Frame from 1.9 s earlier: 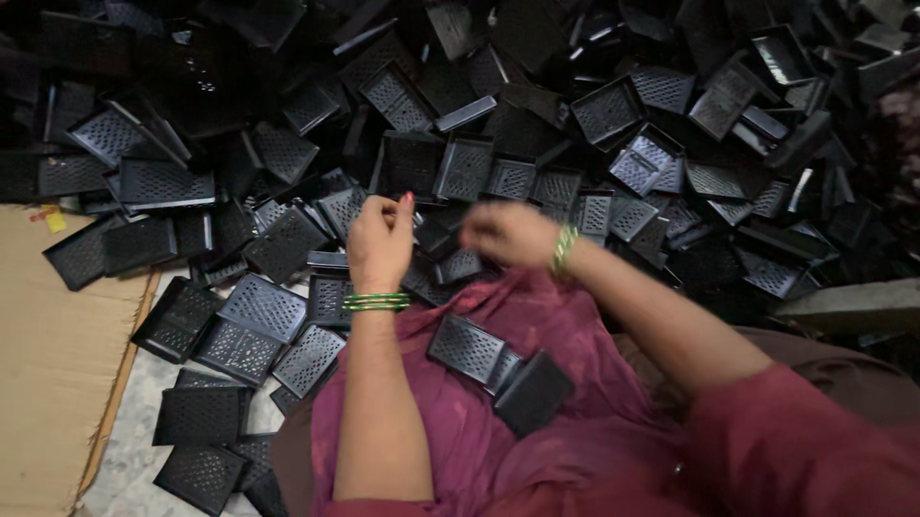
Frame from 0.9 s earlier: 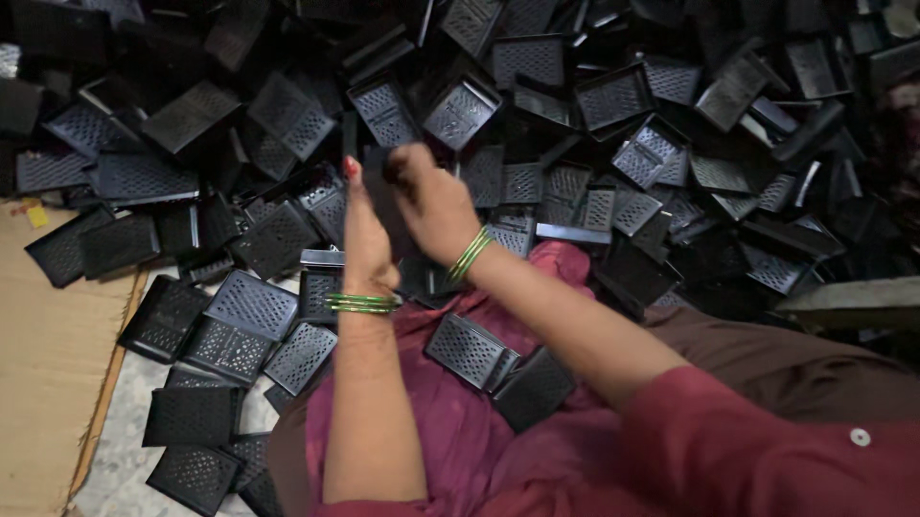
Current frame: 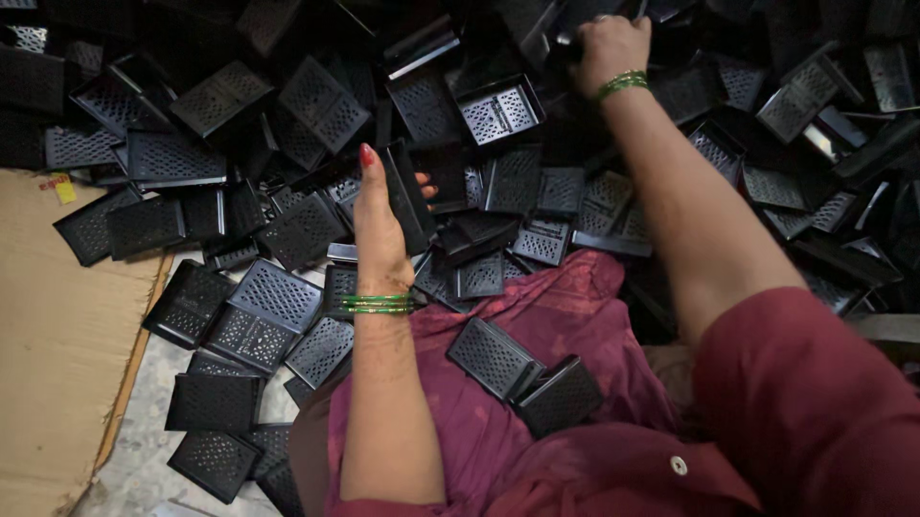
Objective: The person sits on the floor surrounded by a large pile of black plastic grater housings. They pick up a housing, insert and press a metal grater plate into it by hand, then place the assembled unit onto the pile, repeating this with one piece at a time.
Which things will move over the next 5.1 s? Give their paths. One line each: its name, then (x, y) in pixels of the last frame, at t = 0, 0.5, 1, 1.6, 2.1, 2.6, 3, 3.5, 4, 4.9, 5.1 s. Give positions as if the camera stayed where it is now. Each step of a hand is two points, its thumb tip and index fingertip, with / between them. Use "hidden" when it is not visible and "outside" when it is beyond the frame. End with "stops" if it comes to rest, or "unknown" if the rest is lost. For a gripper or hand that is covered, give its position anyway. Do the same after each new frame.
black perforated plastic housing half: (408, 197) (428, 180) (435, 169) (449, 179) (454, 194) (555, 282) (563, 330) (591, 402) (586, 422) (581, 348) (581, 366)
black perforated plastic housing half: (578, 36) (444, 176) (453, 164) (465, 177) (468, 192) (567, 281) (576, 329) (600, 402) (595, 421) (585, 344) (588, 363)
left hand: (359, 156)/(412, 172) (423, 180)/(439, 167) (413, 185)/(455, 165) (417, 185)/(457, 166) (443, 192)/(463, 176) (539, 245)/(557, 240) (547, 290)/(553, 269) (577, 365)/(571, 346) (558, 377)/(564, 364) (569, 324)/(552, 327) (546, 332)/(536, 336)
right hand: (571, 58)/(578, 29) (440, 191)/(457, 143) (445, 184)/(468, 137) (444, 192)/(469, 144) (464, 200)/(455, 169) (568, 264)/(553, 236) (596, 303)/(580, 272) (611, 388)/(596, 353) (600, 410)/(585, 373) (609, 319)/(601, 322) (599, 341)/(592, 333)

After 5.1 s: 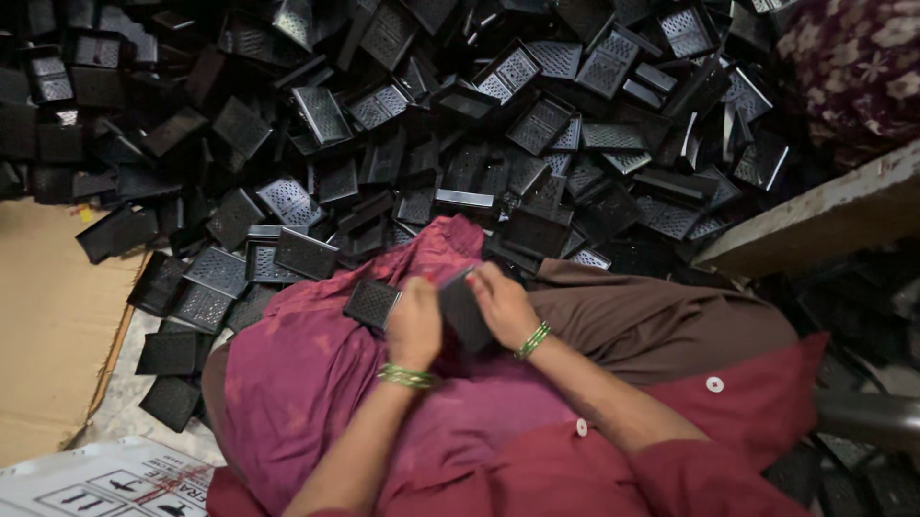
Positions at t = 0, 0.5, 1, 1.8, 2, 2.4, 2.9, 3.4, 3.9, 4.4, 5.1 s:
black perforated plastic housing half: hidden hidden hidden (334, 224) (303, 237) (302, 241) (489, 407) (500, 396) (451, 325) (405, 299) (414, 297)
black perforated plastic housing half: hidden hidden hidden hidden hidden hidden hidden hidden hidden (556, 144) (431, 299)
black perforated plastic case: (372, 303) (375, 302) (301, 146) hidden hidden hidden hidden hidden hidden hidden hidden
black perforated plastic housing half: hidden hidden hidden hidden hidden hidden (558, 198) (536, 173) (522, 176) stops
left hand: (423, 280)/(426, 290) (410, 326)/(388, 319) (377, 226)/(352, 199) (336, 238)/(318, 225) (293, 237)/(277, 227) (301, 255)/(314, 244) (484, 366)/(496, 365) (524, 432)/(524, 373) (466, 340)/(462, 300) (399, 292)/(408, 269) (413, 274)/(422, 273)
right hand: (467, 282)/(472, 281) (596, 168)/(622, 143) (616, 170)/(627, 153) (551, 226)/(575, 172) (567, 214)/(582, 172) (582, 182)/(581, 179) (549, 223)/(569, 181) (530, 186)/(549, 158) (551, 161)/(554, 139) (557, 159)/(568, 154) (432, 304)/(429, 263)

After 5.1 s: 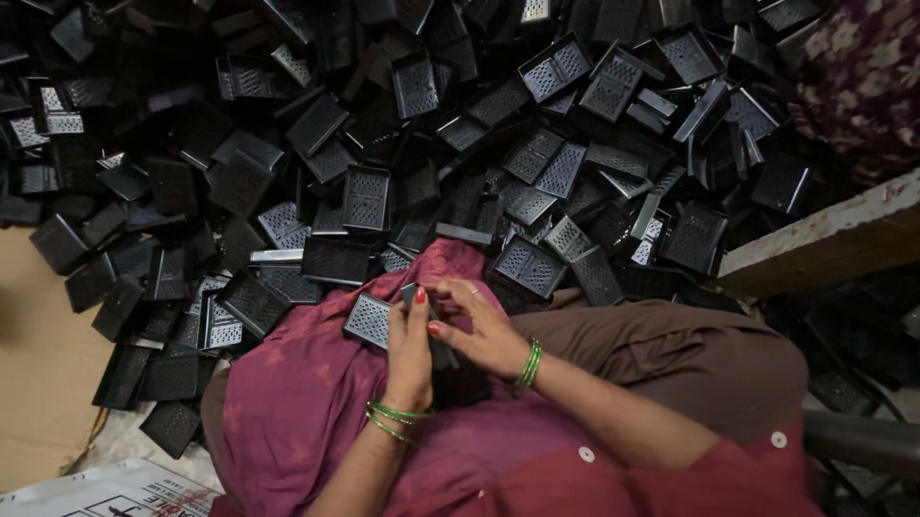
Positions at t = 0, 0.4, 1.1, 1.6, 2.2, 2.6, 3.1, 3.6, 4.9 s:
black perforated plastic housing half: (417, 323) (417, 321) (439, 321) (442, 318) (435, 318) (450, 311) (432, 329) hidden hidden
black perforated plastic housing half: (434, 325) (433, 321) (451, 318) (453, 316) (446, 315) (454, 309) (435, 326) hidden hidden
left hand: (416, 299)/(425, 297) (416, 296)/(420, 290) (428, 307)/(438, 292) (435, 318)/(435, 292) (424, 310)/(426, 289) (424, 300)/(440, 291) (402, 306)/(414, 298) (442, 361)/(422, 360) (364, 391)/(374, 371)
right hand: (435, 330)/(433, 288) (440, 348)/(431, 302) (447, 314)/(444, 273) (447, 315)/(448, 275) (444, 312)/(432, 285) (454, 294)/(463, 254) (450, 301)/(439, 297) (500, 244)/(510, 230) (432, 191)/(440, 173)

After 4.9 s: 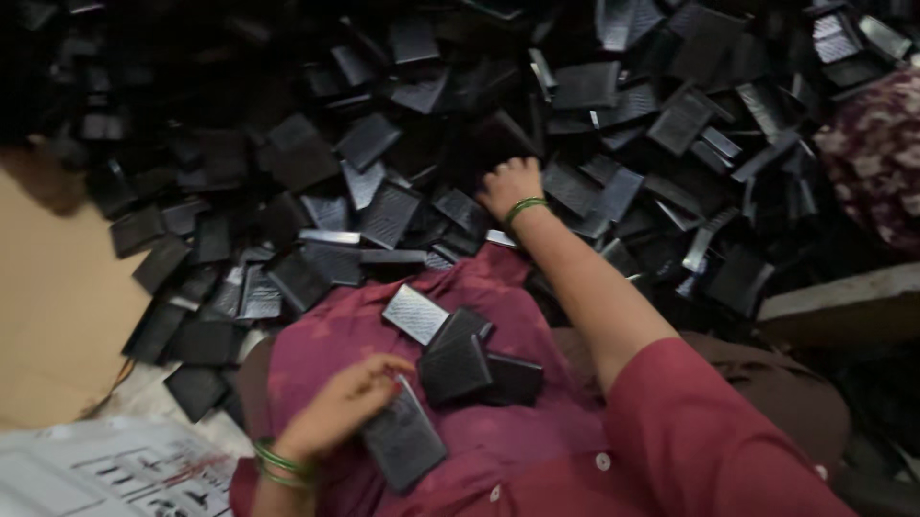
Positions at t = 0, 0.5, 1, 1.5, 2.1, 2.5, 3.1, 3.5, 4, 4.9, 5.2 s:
black perforated plastic housing half: (401, 435) (404, 474) (474, 311) (479, 327) (495, 325) (467, 321) hidden hidden hidden hidden hidden
black perforated plastic housing half: hidden (523, 200) (508, 306) (495, 327) (502, 323) (473, 319) hidden hidden hidden hidden hidden
black perforated plastic housing half: hidden hidden hidden hidden hidden hidden hidden (450, 235) (448, 253) (468, 307) (478, 282)
black perforated plastic housing half: hidden hidden hidden hidden hidden hidden hidden hidden (655, 196) (477, 315) (485, 279)
left hand: (400, 387)/(409, 369) (387, 502)/(430, 427) (493, 350)/(473, 292) (499, 361)/(479, 309) (487, 326)/(480, 321) (442, 299)/(449, 310) (468, 273)/(448, 263) (463, 243)/(460, 231) (448, 236)/(439, 229) (456, 271)/(474, 287) (453, 282)/(483, 268)
right hand: (479, 199)/(489, 182) (529, 232)/(543, 190) (501, 363)/(513, 285) (497, 381)/(491, 305) (517, 307)/(519, 299) (492, 341)/(495, 325) (524, 263)/(531, 239) (581, 212)/(590, 210) (649, 200)/(663, 195) (459, 349)/(485, 274) (483, 305)/(492, 249)

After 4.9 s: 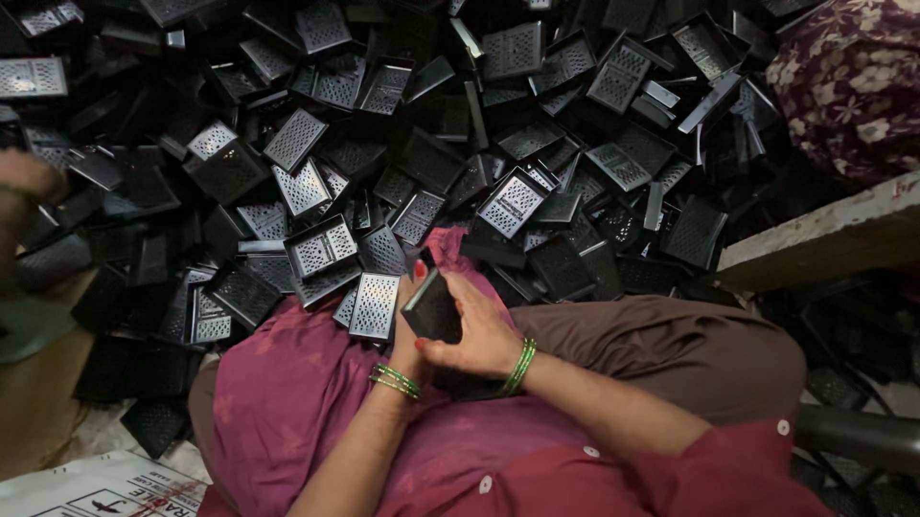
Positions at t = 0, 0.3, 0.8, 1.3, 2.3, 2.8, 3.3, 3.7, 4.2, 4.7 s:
black perforated plastic housing half: (425, 302) (429, 276) (427, 281) (425, 289) (449, 300) hidden hidden hidden hidden hidden
black perforated plastic housing half: (436, 309) (436, 272) (434, 277) (433, 284) (453, 297) hidden hidden hidden hidden hidden
black perforated plastic housing half: hidden hidden hidden hidden hidden hidden (512, 206) (508, 221) (468, 251) (447, 265)
black perforated plastic housing half: hidden hidden hidden hidden hidden hidden hidden (292, 154) (453, 247) (435, 268)
black perforated plastic housing half: (512, 203) (512, 203) (512, 203) (512, 203) (512, 203) (498, 219) hidden hidden hidden hidden
left hand: (410, 266)/(433, 279) (402, 279)/(438, 259) (398, 284)/(434, 258) (406, 283)/(437, 260) (428, 274)/(422, 275) (400, 320)/(377, 308) (319, 154)/(284, 129) (329, 164)/(282, 143) (460, 270)/(456, 244) (450, 301)/(425, 252)
right hand: (418, 348)/(436, 266) (432, 300)/(437, 240) (428, 304)/(432, 240) (439, 295)/(433, 244) (465, 264)/(464, 257) (516, 239)/(499, 201) (527, 230)/(534, 215) (522, 208)/(515, 185) (470, 236)/(454, 219) (457, 269)/(435, 228)

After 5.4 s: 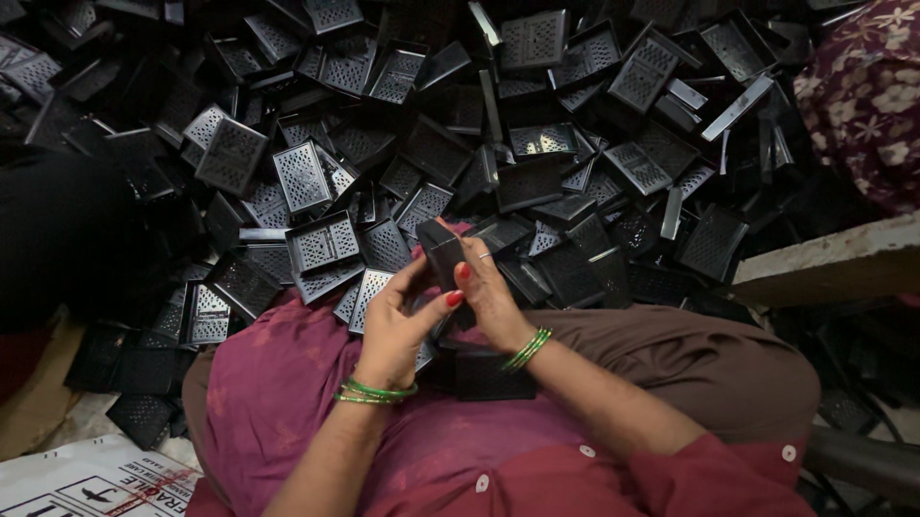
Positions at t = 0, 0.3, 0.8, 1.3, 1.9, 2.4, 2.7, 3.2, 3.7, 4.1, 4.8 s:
black perforated plastic housing half: (450, 264) (446, 263) (450, 267) (438, 259) (394, 407) (379, 413) (422, 430) (428, 345) (429, 334) (429, 327) (419, 334)
black perforated plastic housing half: (438, 267) (434, 266) (437, 270) (431, 265) (388, 413) (375, 421) (416, 438) (415, 347) (416, 336) (415, 331) (405, 338)
left hand: (454, 300)/(435, 254) (449, 296)/(433, 258) (460, 300)/(431, 261) (445, 292)/(403, 250) (364, 368)/(342, 402) (348, 388)/(333, 418) (394, 397)/(434, 394) (421, 382)/(389, 298) (425, 387)/(390, 299) (430, 390)/(390, 301) (429, 397)/(397, 312)
right hand: (462, 266)/(438, 229) (469, 255)/(433, 220) (468, 268)/(430, 222) (449, 283)/(440, 239) (398, 443)/(388, 408) (398, 437)/(386, 395) (439, 417)/(413, 390) (444, 340)/(414, 277) (449, 358)/(428, 283) (445, 367)/(430, 291) (443, 375)/(419, 284)

